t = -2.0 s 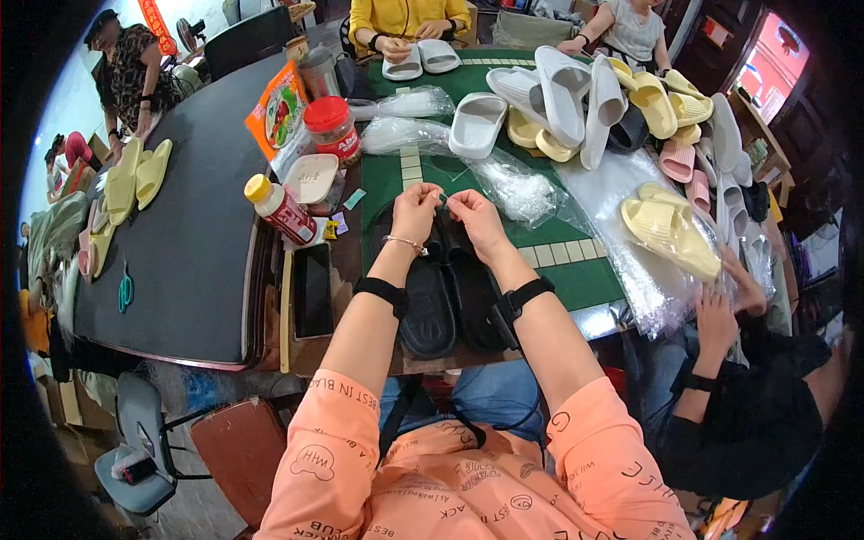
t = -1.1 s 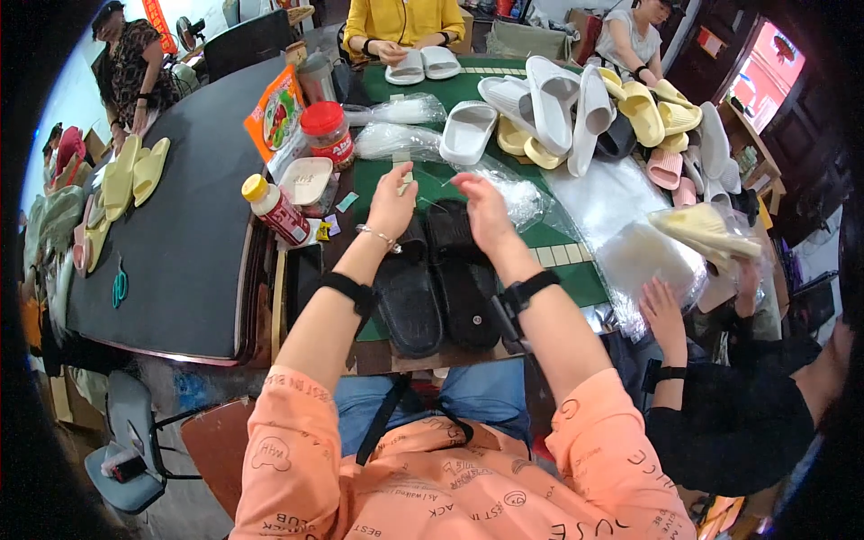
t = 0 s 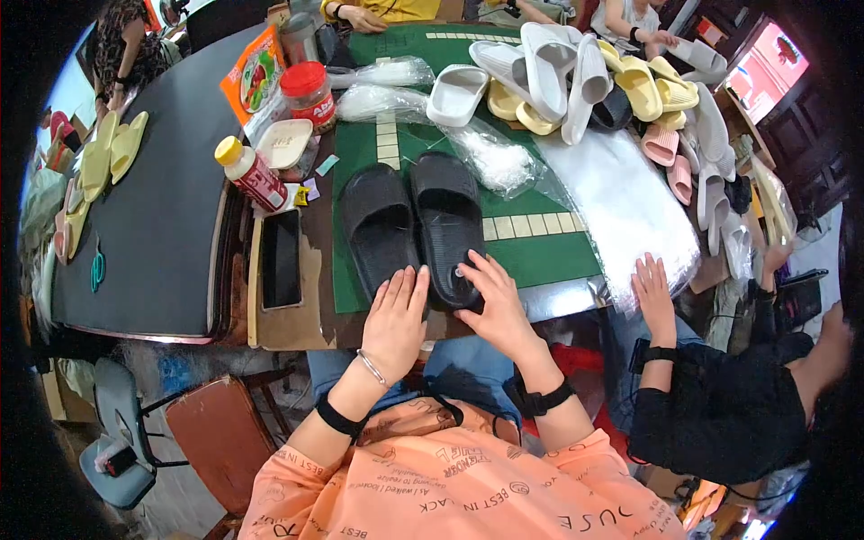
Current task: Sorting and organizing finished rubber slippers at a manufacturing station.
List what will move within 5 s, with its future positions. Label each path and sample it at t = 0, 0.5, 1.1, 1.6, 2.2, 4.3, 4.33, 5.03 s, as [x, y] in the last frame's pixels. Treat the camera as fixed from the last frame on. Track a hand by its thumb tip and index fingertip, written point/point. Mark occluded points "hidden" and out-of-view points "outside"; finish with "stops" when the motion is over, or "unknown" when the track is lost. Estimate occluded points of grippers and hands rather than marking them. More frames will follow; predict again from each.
pair of black slippers: [414, 229] [415, 225] [415, 225] [415, 225] [414, 227] [405, 194] [409, 191] [442, 186]
left hand: [422, 320]/[427, 272] [419, 328]/[432, 286] [435, 328]/[431, 284] [435, 329]/[431, 284] [418, 262]/[411, 221] [427, 228]/[400, 209] [426, 226]/[400, 206] [451, 208]/[435, 185]
right hand: [463, 316]/[465, 266] [454, 288]/[462, 274] [452, 275]/[464, 270] [454, 280]/[461, 276] [451, 278]/[461, 274] [465, 273]/[492, 227] [469, 272]/[491, 227] [503, 271]/[467, 255]

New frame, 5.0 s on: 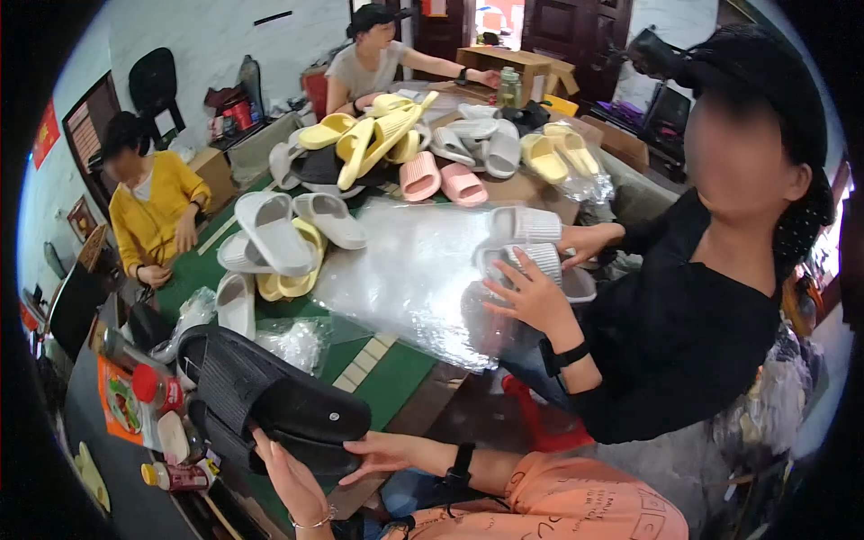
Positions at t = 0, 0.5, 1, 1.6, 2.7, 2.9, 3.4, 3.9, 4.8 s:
pair of black slippers: [266, 408] [258, 404] [256, 400] [276, 368] [285, 277] [294, 263] [313, 279] stops
left hand: [262, 449]/[250, 429] [278, 436]/[247, 415] [288, 446]/[253, 419] [333, 438]/[289, 400] [288, 474]/[264, 450] [260, 478]/[241, 457] [159, 528]/[160, 528] [124, 364]/[123, 362] unknown
right hand: [345, 440]/[322, 440] [342, 427]/[317, 429] [336, 432]/[315, 424] [352, 411]/[331, 401] [329, 311]/[328, 289] [344, 291]/[330, 293] [358, 414]/[367, 411] [365, 428]/[384, 431] [383, 410]/[383, 397]

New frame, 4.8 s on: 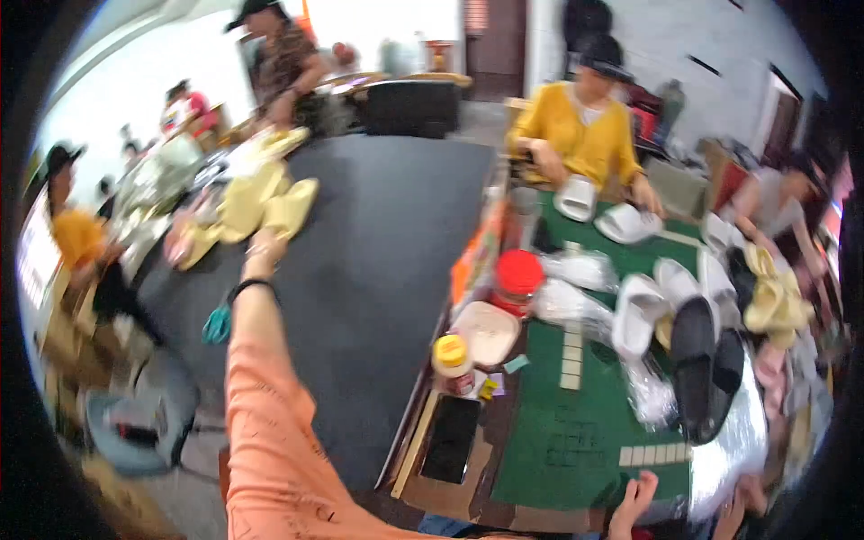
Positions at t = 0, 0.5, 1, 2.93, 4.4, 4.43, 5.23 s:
pair of yellow slippers: [267, 205] hidden hidden [220, 134] [570, 446] [570, 445] [582, 443]
right hand: [631, 482]/[640, 475] [616, 480]/[619, 479] [611, 477]/[611, 477] [613, 466]/[613, 462] [594, 500]/[610, 485] [592, 500]/[608, 485] [647, 411]/[646, 415]

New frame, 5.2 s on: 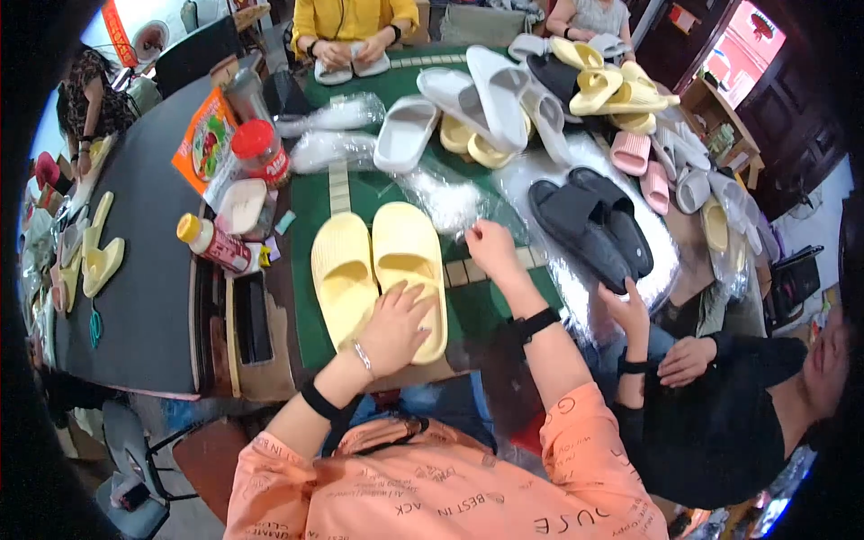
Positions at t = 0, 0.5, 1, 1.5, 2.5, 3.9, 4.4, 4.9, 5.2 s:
pair of yellow slippers: [378, 281] [379, 288] [379, 288] [379, 288] [379, 288] [386, 291] [386, 295] [389, 292] [388, 299]
thin clear plastic loop fastener: [468, 229] [507, 345] [459, 347] [419, 337] [344, 272] hidden hidden hidden hidden
left hand: [424, 330]/[433, 298] [487, 346]/[504, 318] [448, 372]/[459, 381] [385, 323]/[376, 280] [341, 217]/[342, 218] [385, 220]/[383, 218] [391, 226]/[391, 233] [405, 223]/[402, 230] [405, 232]/[403, 238]
right hand: [469, 231]/[474, 235] [521, 361]/[527, 364] [463, 362]/[448, 361] [438, 338]/[429, 341] [358, 280]/[347, 278] [405, 326]/[407, 324] [398, 303]/[402, 288] [375, 287]/[395, 289] [374, 285]/[395, 273]

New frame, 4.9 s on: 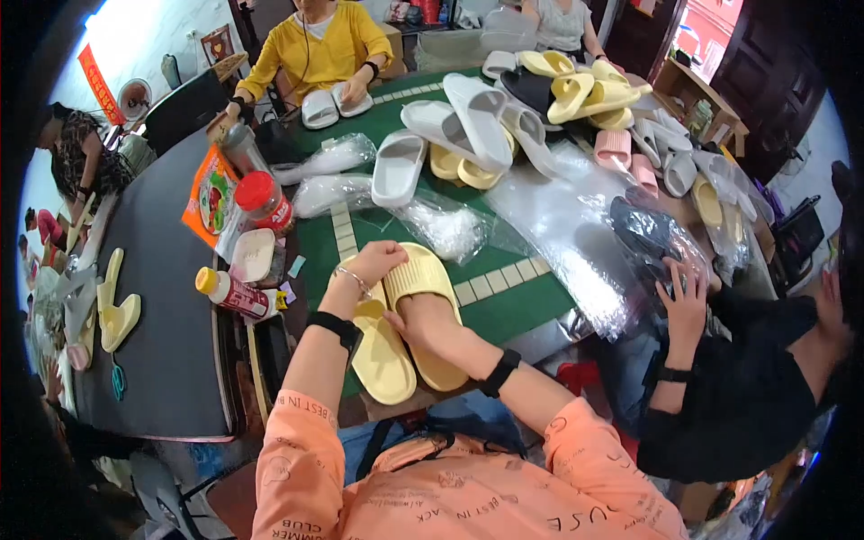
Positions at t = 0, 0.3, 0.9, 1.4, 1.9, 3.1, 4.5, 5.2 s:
left hand: [408, 255]/[406, 261] [409, 263]/[408, 269] [386, 236]/[390, 239] [372, 237]/[378, 236] [375, 239]/[379, 234] [378, 242]/[382, 237] [371, 247]/[374, 248] [370, 245]/[374, 248]
right hand: [388, 318]/[407, 317] [387, 316]/[405, 303] [398, 244]/[402, 237] [386, 251]/[389, 248] [388, 244]/[390, 246] [388, 245]/[389, 249] stops

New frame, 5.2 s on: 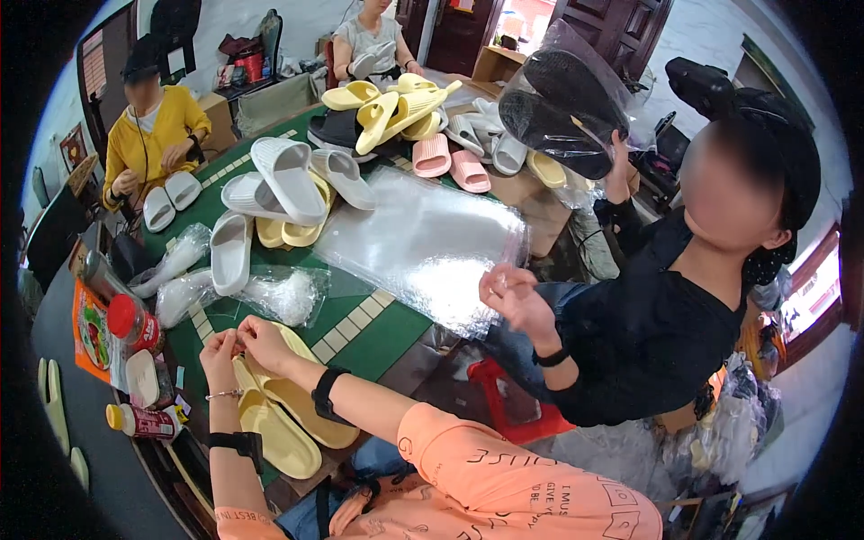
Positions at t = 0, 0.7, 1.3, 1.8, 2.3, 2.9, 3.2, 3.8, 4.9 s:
left hand: [228, 331]/[234, 332] [223, 331]/[225, 330] [224, 332]/[226, 333] [224, 331]/[226, 331] [229, 325]/[234, 326] [211, 336]/[216, 336] [210, 335]/[216, 337] [226, 338]/[228, 339] [235, 334]/[237, 336]

